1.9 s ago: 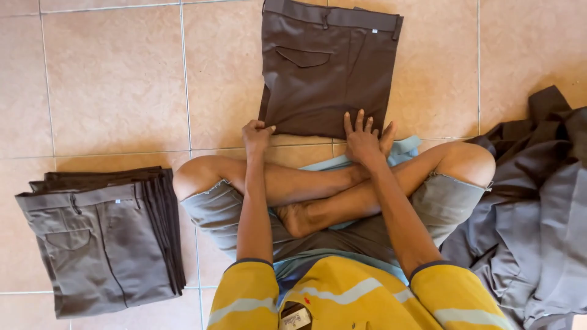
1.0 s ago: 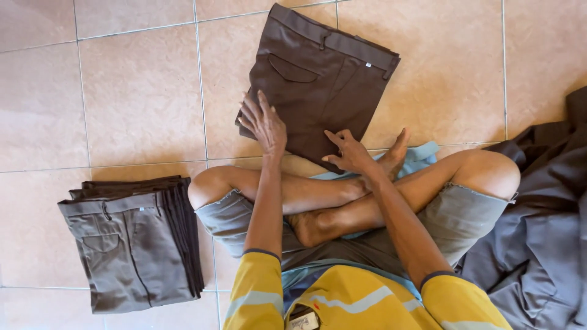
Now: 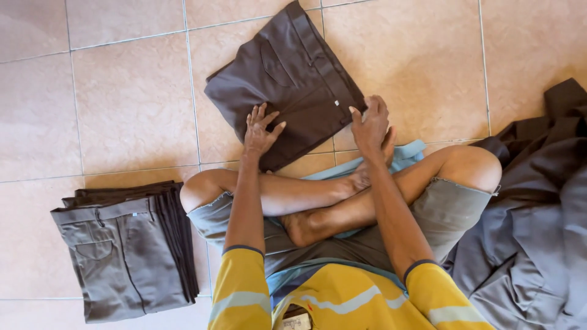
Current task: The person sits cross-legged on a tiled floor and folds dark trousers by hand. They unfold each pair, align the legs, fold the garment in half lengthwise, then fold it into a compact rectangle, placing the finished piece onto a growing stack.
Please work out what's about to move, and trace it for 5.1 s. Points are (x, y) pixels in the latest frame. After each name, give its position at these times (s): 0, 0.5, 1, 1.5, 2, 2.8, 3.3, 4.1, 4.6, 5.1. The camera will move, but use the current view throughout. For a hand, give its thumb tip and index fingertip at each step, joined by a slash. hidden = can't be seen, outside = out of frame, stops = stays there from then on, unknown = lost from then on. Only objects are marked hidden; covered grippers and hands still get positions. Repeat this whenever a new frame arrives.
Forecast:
folded dark brown trousers: (286, 87) (277, 94) (301, 95) (300, 94) (301, 94) (301, 95) (302, 99) (307, 101) (199, 138) (34, 302)
left hand: (285, 125)/(279, 113) (291, 117)/(270, 106) (302, 130)/(281, 100) (291, 113)/(263, 91) (266, 116)/(240, 103) (257, 111)/(234, 111) (262, 116)/(243, 123) (261, 124)/(248, 121) (152, 194)/(140, 186) outside
right hand: (352, 107)/(366, 99) (339, 116)/(353, 114) (351, 119)/(373, 100) (325, 118)/(340, 96) (338, 111)/(355, 90) (351, 101)/(359, 112) (351, 99)/(367, 105) (357, 90)/(366, 92) (247, 83)/(260, 84) (17, 231)/(41, 221)

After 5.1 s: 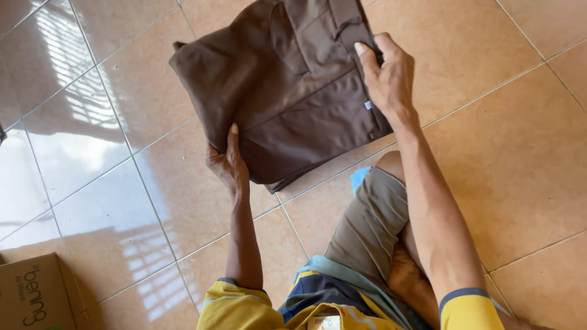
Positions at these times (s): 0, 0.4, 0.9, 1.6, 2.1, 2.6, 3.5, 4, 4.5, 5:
folded dark brown trousers: (284, 87) (282, 105) (305, 109) stops
left hand: (232, 127)/(225, 122) (254, 143)/(243, 151) (284, 147)/(247, 141) outside outside outside outside outside outside (477, 266)/(505, 223)
right hand: (361, 45)/(374, 59) (337, 109)/(350, 84) (375, 96)/(401, 75) outside outside outside outside outside outside (574, 290)/outside

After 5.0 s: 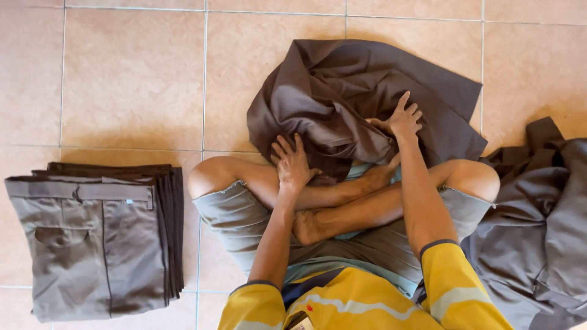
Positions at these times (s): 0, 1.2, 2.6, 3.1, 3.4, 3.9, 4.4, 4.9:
dark brown trousers: (353, 105) (306, 112) (299, 87) (309, 111) (313, 106) (306, 109) (290, 119) (315, 109)
left hand: (319, 174)/(296, 135) (308, 138)/(286, 122) (312, 108)/(305, 79) (320, 151)/(314, 144) (353, 161)/(345, 122) (319, 131)/(320, 127) (248, 116)/(253, 118) (345, 128)/(352, 115)
right hand: (368, 121)/(408, 94) (318, 190)/(320, 173) (328, 151)/(328, 143) (363, 132)/(369, 128) (364, 129)/(375, 122) (358, 131)/(363, 120) (351, 155)/(357, 152) (363, 143)/(368, 146)

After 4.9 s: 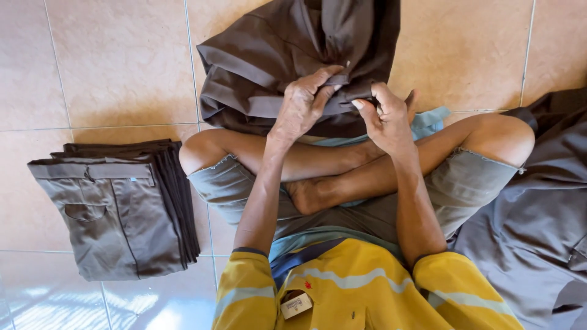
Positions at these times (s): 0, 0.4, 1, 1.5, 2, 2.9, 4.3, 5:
dark brown trousers: (298, 64) (301, 65) (277, 65) (316, 60) (325, 47) (328, 45) (332, 60) (333, 63)
left hand: (335, 85)/(342, 68) (335, 86)/(335, 71) (191, 73)/(193, 80) (184, 89)/(182, 90) (195, 88)/(189, 90) (187, 87)/(189, 80) (190, 90)/(191, 87) (190, 89)/(191, 88)
right hand: (360, 100)/(366, 103) (366, 86)/(385, 80) (351, 92)/(345, 70) (329, 123)/(325, 100) (334, 101)/(361, 76) (376, 84)/(389, 43) (395, 62)/(401, 47) (423, 77)/(412, 70)

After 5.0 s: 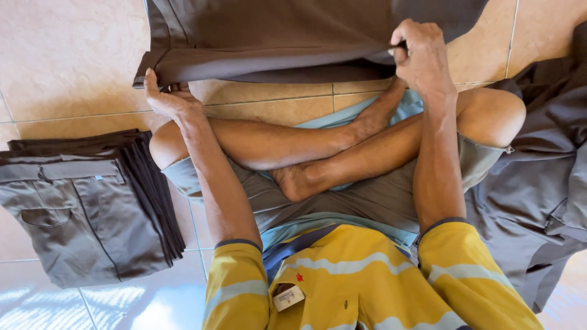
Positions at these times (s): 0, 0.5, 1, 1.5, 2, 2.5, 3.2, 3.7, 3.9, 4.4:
right hand: (408, 51)/(397, 43) (414, 5)/outside (385, 43)/(380, 34) (431, 65)/(420, 55) (386, 43)/(389, 44) (357, 39)/(401, 4) (327, 74)/(330, 46) (319, 71)/(325, 45) (314, 71)/(324, 58) (350, 37)/(337, 31)

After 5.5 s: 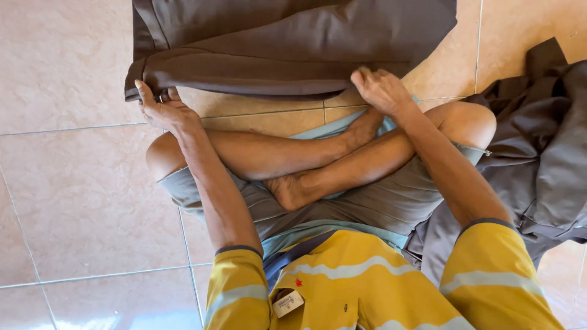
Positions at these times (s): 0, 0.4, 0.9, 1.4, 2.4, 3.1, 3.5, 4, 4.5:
dark brown trousers: (293, 46) (288, 53) (289, 48) (297, 41) (278, 55) (272, 58) (272, 56) (287, 37) (279, 44)
left hand: (136, 80)/(142, 81) (135, 85)/(138, 85) (135, 84)/(139, 83) (173, 68)/(120, 89) (200, 97)/(208, 75) (208, 106)/(211, 104) (199, 95)/(196, 94) (189, 90)/(183, 85) (181, 84)/(180, 88)
right hand: (363, 81)/(361, 79) (349, 98)/(342, 101) (348, 100)/(348, 89) (369, 71)/(370, 82) (326, 90)/(301, 96) (363, 36)/(360, 32) (388, 44)/(427, 16) (449, 11)/(467, 8) (368, 65)/(376, 46)

